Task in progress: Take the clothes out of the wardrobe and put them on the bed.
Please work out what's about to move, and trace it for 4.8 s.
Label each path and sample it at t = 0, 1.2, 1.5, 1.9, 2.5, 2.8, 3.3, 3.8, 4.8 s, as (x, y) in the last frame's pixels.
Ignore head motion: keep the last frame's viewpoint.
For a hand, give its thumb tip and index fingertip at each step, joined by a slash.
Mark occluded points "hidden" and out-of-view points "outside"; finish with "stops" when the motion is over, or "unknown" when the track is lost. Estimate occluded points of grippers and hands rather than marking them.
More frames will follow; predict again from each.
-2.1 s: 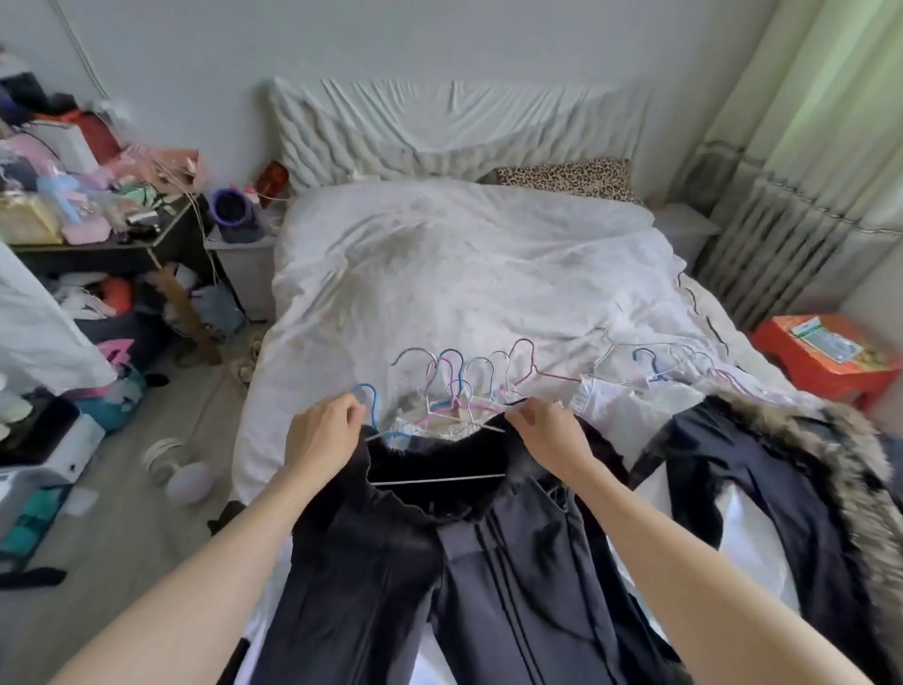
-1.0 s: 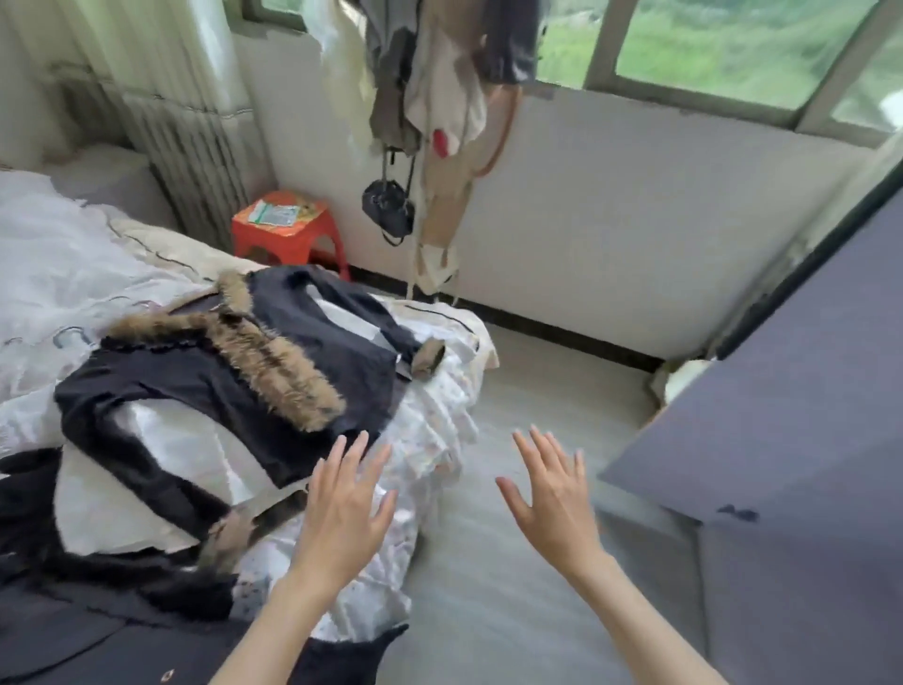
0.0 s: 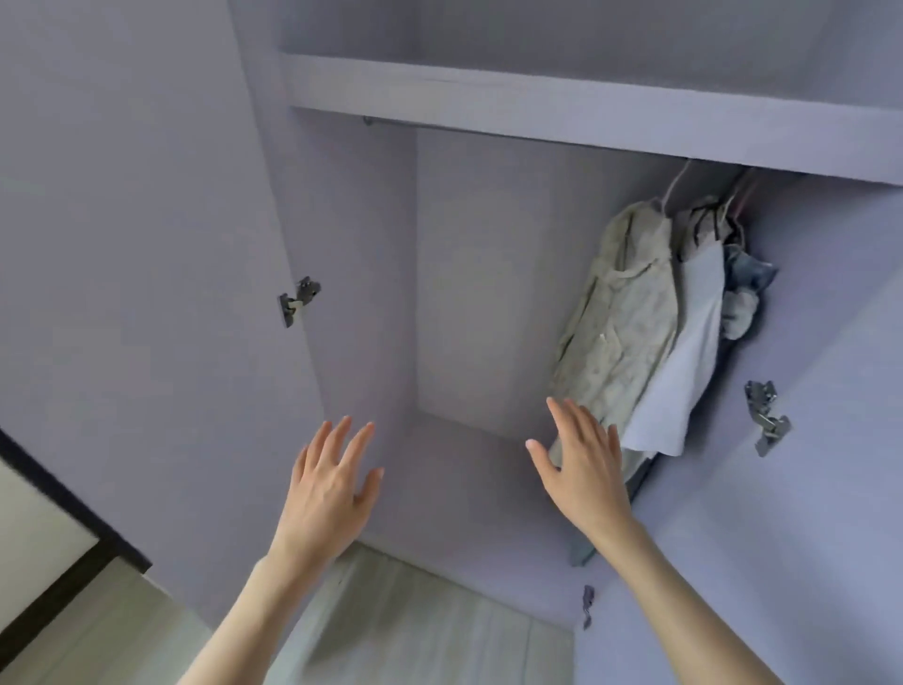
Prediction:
cream lace-collar blouse on pink hanger: (618, 325) (631, 305) (588, 304) (499, 355) (347, 613) outside hidden hidden hidden
left hand: (376, 466)/(366, 432) (533, 312)/(526, 304) (508, 308)/(499, 290) (398, 310)/(386, 278) (149, 532)/(151, 551) outside unknown
right hand: (532, 437)/(549, 405) (667, 250)/(670, 256) (599, 308)/(611, 317) (547, 316)/(553, 332) (423, 413)/(411, 409) (315, 584)/(298, 596) unknown

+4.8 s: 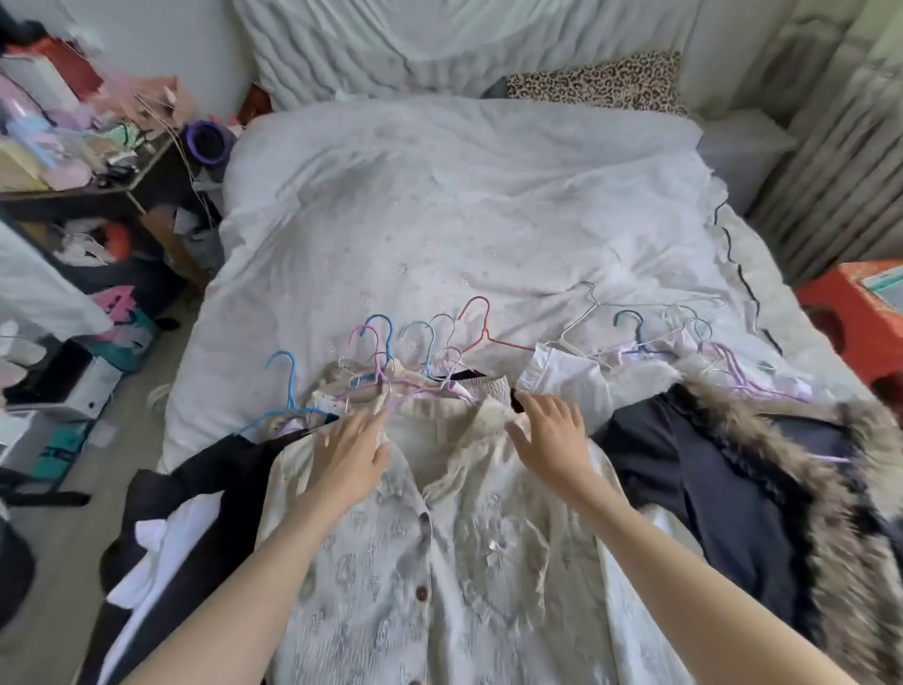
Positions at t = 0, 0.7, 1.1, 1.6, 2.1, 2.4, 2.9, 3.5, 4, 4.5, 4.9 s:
left hand: (384, 439)/(387, 401) outside unknown
right hand: (509, 422)/(518, 388) outside unknown

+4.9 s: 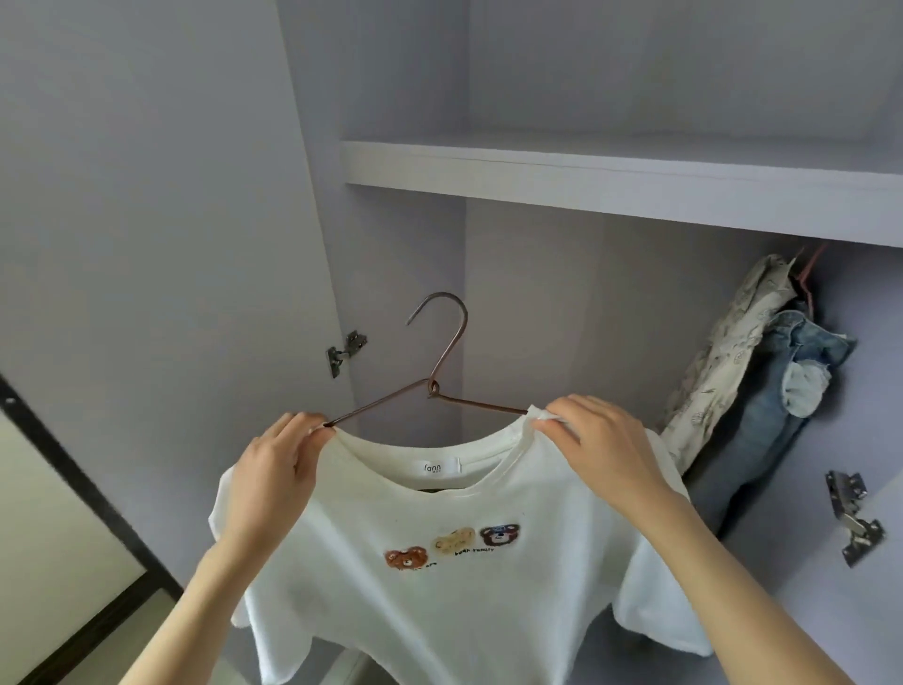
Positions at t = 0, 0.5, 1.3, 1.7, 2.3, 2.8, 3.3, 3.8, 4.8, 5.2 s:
white bear-print T-shirt on hanger: (451, 586) outside hidden hidden hidden hidden hidden hidden hidden hidden
left hand: (318, 428)/(324, 428) outside unknown
right hand: (541, 415)/(550, 430) (301, 642)/(334, 618) unknown

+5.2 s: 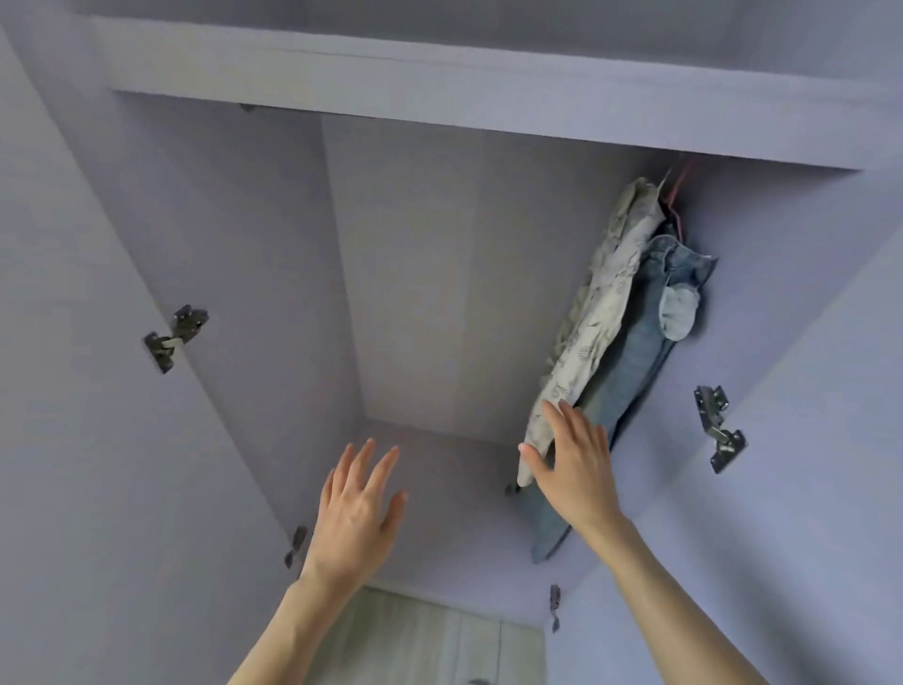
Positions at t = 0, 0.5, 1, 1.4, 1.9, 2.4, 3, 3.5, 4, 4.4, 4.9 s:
cream printed pajama shirt on white hanger: (593, 318) (591, 323) (579, 321) (529, 339) (439, 450) (303, 613) outside hidden hidden hidden hidden
left hand: (399, 491)/(391, 458) (512, 355)/(509, 329) (477, 326)/(475, 308) (457, 301)/(449, 280) (341, 385)/(338, 399) (181, 585)/(130, 661) unknown
right hand: (523, 442)/(544, 406) (621, 265)/(644, 257) (626, 252)/(630, 258) (560, 295)/(569, 311) (473, 346)/(476, 353) (347, 459)/(341, 455) outside unknown

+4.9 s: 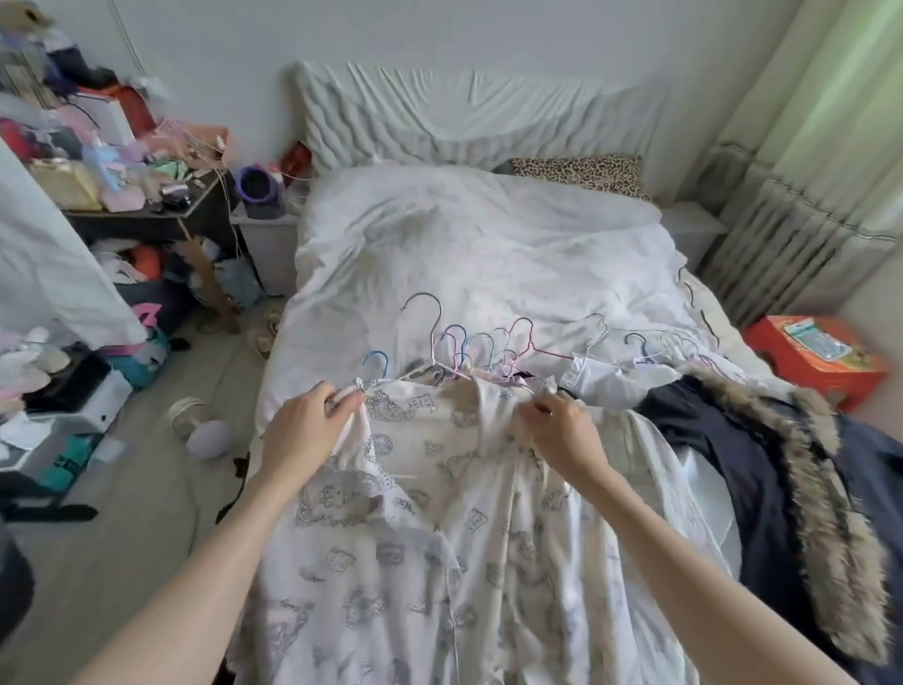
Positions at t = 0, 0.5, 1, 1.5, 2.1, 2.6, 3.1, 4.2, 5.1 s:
cream printed pajama shirt on white hanger: (437, 544) (455, 559) (351, 553) stops
left hand: (358, 391)/(336, 411) (392, 432)/(387, 413) (620, 560)/(610, 507) outside unknown
right hand: (528, 408)/(529, 425) (536, 419)/(544, 403) (711, 615)/(733, 581) outside unknown

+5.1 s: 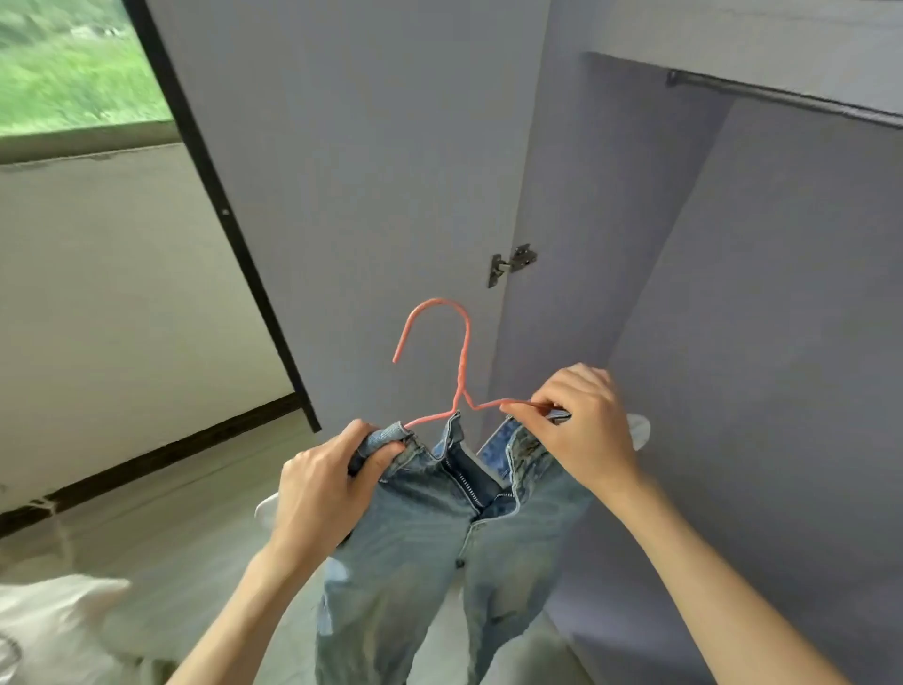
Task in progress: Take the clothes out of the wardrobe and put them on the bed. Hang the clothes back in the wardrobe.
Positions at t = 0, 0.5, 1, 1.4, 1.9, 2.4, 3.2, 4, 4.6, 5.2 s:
blue jeans on coral hanger: (444, 544) outside hidden hidden hidden hidden hidden hidden hidden hidden
left hand: (397, 447)/(374, 446) outside unknown
right hand: (504, 395)/(536, 419) (49, 534)/(106, 477) unknown

